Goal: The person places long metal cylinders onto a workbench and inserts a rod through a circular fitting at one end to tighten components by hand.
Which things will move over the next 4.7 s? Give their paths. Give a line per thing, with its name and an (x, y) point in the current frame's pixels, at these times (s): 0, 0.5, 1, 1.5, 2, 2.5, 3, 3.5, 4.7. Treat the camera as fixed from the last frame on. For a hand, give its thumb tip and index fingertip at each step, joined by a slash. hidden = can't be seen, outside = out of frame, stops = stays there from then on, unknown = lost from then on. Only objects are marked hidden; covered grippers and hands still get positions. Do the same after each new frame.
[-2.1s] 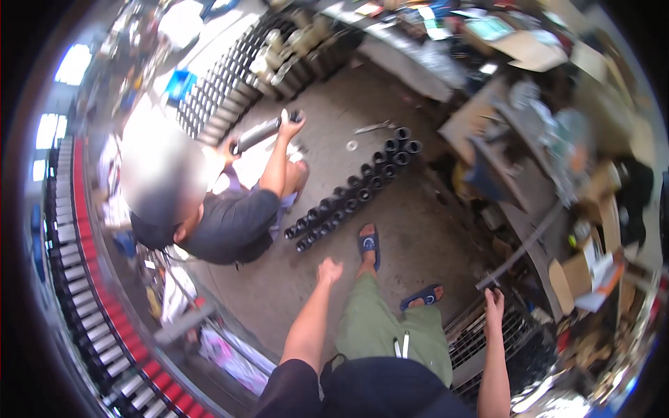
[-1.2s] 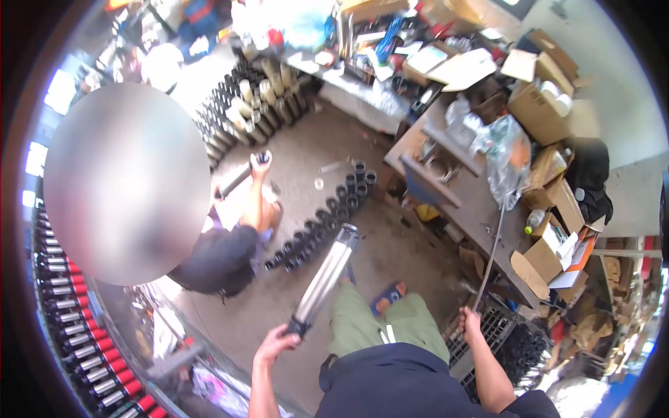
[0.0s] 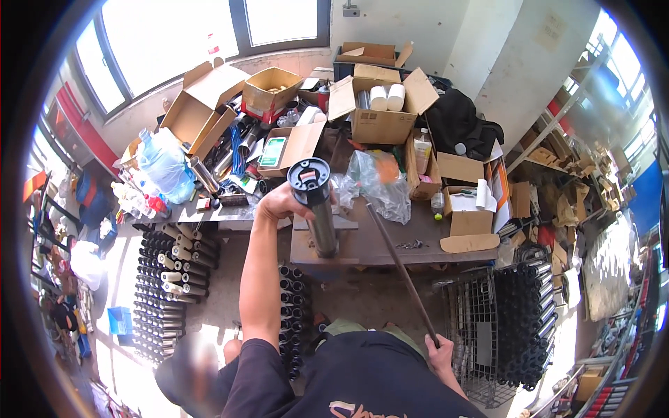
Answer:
long dark metal rod: (403, 272) (399, 255) (401, 240) (324, 256) (314, 147) (366, 158) (338, 187) (351, 204) (405, 263)
steel cylinder with black end fittings: (319, 214) (317, 213) (316, 220) (282, 234) (269, 236) (312, 213) (302, 228) (301, 228) (322, 295)
left hand: (310, 221)/(330, 190) (339, 207)/(306, 199) (337, 214)/(328, 195) (322, 218)/(298, 224) (356, 162)/(381, 177) (286, 241)/(287, 247) (251, 189)/(243, 190) (258, 178)/(250, 184) (308, 290)/(328, 305)
right hand: (428, 336)/(433, 347) (438, 318)/(443, 325) (455, 290)/(460, 282) (350, 366)/(343, 366) (215, 179)/(217, 177) (377, 103)/(382, 106) (431, 181)/(439, 192) (438, 215)/(444, 231) (422, 312)/(423, 325)

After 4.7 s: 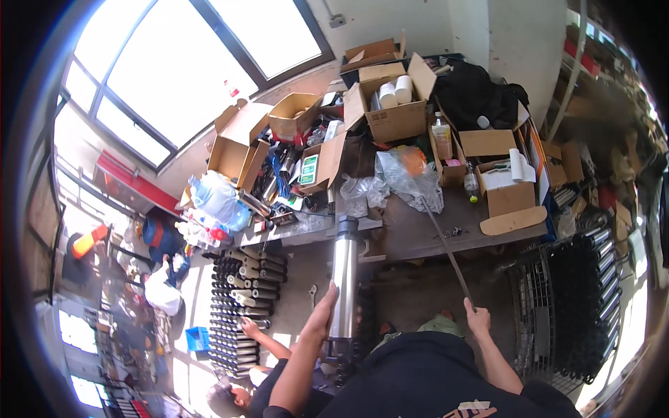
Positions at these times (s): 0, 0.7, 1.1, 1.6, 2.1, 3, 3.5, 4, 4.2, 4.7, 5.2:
long dark metal rod: (447, 251) (433, 243) (440, 252) (402, 249) (396, 164) (403, 168) (441, 229) (440, 235) stops
steel cylinder with black end fittings: (343, 287) (352, 268) (357, 268) (341, 253) (333, 212) (331, 215) (323, 255) (327, 256) (324, 250) (339, 259) (343, 256)
left hand: (332, 283)/(355, 297) (325, 258)/(366, 262) (333, 257)/(370, 262) (327, 239)/(344, 235) (321, 205)/(336, 203) (320, 209)/(339, 208) (321, 271)/(341, 246) (321, 287)/(357, 258) (313, 285)/(320, 241) (314, 258)/(353, 239) (324, 251)/(356, 250)
right hand: (466, 301)/(470, 314) (446, 274)/(447, 283) (467, 294)/(473, 310) (467, 287)/(480, 296) (466, 132)/(481, 137) (478, 139)/(488, 148) (465, 264)/(463, 280) (461, 286)/(462, 296) (471, 307)/(475, 312) (465, 314)/(469, 317) (459, 328)/(465, 330)

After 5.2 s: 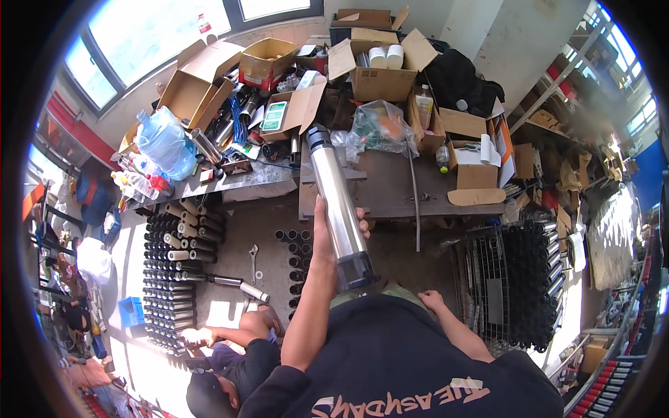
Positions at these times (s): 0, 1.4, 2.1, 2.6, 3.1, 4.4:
steel cylinder with black end fittings: (338, 204) (351, 207) (347, 211) (339, 203) (329, 197) (347, 199)
left hand: (315, 198)/(352, 198) (329, 197)/(370, 186) (335, 206)/(332, 195) (333, 203)/(323, 191) (294, 201)/(326, 184) (324, 189)/(361, 189)
right hand: (420, 295)/(424, 297) (420, 256)/(431, 250) (427, 290)/(433, 287) (415, 283)/(419, 283) (418, 293)/(422, 293) (416, 288)/(420, 288)

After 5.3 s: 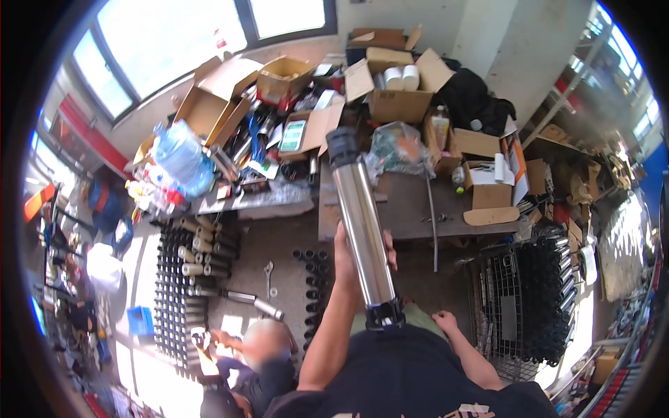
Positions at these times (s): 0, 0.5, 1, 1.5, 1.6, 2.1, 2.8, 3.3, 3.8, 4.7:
long dark metal rod: (434, 219) (434, 219) (434, 219) (434, 219) (434, 219) (434, 219) (437, 212) (452, 226) (447, 258) (416, 197)
steel cylinder with black end fittings: (363, 228) (463, 229) (527, 308) (506, 293) (502, 286) hidden hidden hidden hidden hidden
steel cylinder with black end fittings: hidden hidden hidden hidden hidden (323, 354) (338, 353) (324, 263) (341, 179) (391, 167)
left hand: (339, 222)/(381, 226) (471, 255)/(456, 221) (496, 274)/(489, 271) (375, 324)/(370, 325) (361, 336)/(358, 338) (354, 349)/(346, 351) (346, 361)/(350, 366) (361, 266)/(338, 246) (341, 155)/(331, 154) (288, 279)/(255, 240)
right hand: (432, 314)/(436, 314) (442, 299)/(445, 267) (523, 325)/(527, 326) (505, 302)/(507, 305) (506, 297)/(504, 303) (483, 283)/(487, 278) (453, 244)/(451, 252) (464, 267)/(467, 279) (461, 315)/(465, 325) (468, 235)/(479, 240)

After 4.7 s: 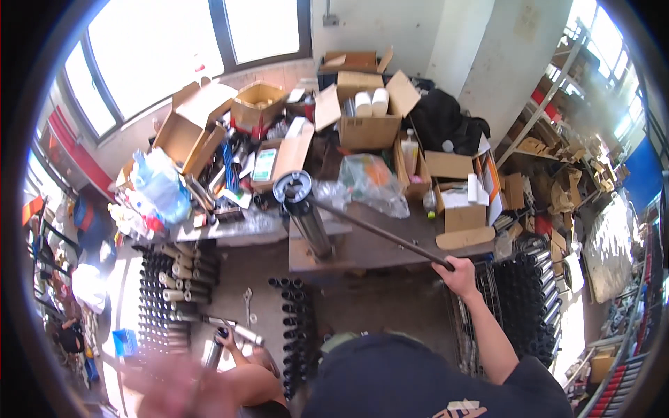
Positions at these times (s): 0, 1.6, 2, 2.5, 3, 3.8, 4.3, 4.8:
long dark metal rod: (378, 232) (356, 244) (383, 215) (297, 252) (372, 132) (242, 315) (351, 155) (269, 259)
steel cylinder with black end fittings: (307, 219) (307, 219) (320, 216) (309, 216) (342, 210) (319, 213) (327, 211) (318, 215)
left hand: (219, 335)/(186, 306) (264, 416)/(160, 416) (337, 207)/(319, 199) (322, 206)/(297, 199) (334, 204)/(312, 196) (323, 202)/(299, 201) (328, 202)/(304, 195) (321, 202)/(295, 202)
right hand: (436, 266)/(449, 270) (424, 278)/(431, 281) (450, 243)/(461, 242) (397, 313)/(397, 307) (299, 109)/(298, 108) (312, 359)/(306, 359) (390, 148)/(388, 141) (371, 309)/(375, 304)

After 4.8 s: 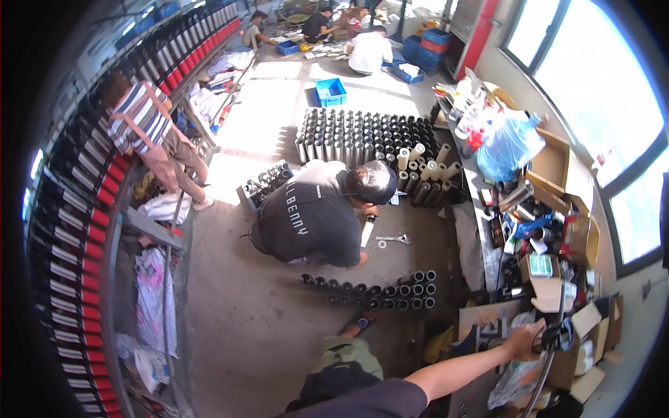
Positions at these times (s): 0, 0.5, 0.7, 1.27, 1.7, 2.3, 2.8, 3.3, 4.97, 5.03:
long dark metal rod: (550, 355) (552, 357) (544, 343) (550, 331) (514, 327) (541, 354) (557, 354) (541, 364) (503, 321) (505, 323)
left hand: (537, 351)/(540, 329) (538, 357)/(542, 338) (535, 345)/(537, 325) (539, 350)/(535, 329) (538, 356)/(540, 335) (540, 353)/(539, 331) (539, 351)/(542, 331) (542, 350)/(541, 330) (518, 356)/(524, 345) (515, 360)/(523, 349)
right hand: outside (588, 331)/(587, 332) (533, 410)/(543, 403) (453, 347)/(446, 327) (561, 367)/(555, 372) (474, 398)/(473, 396) (555, 389)/(547, 395) outside (416, 326)/(417, 319) (427, 315)/(425, 311)

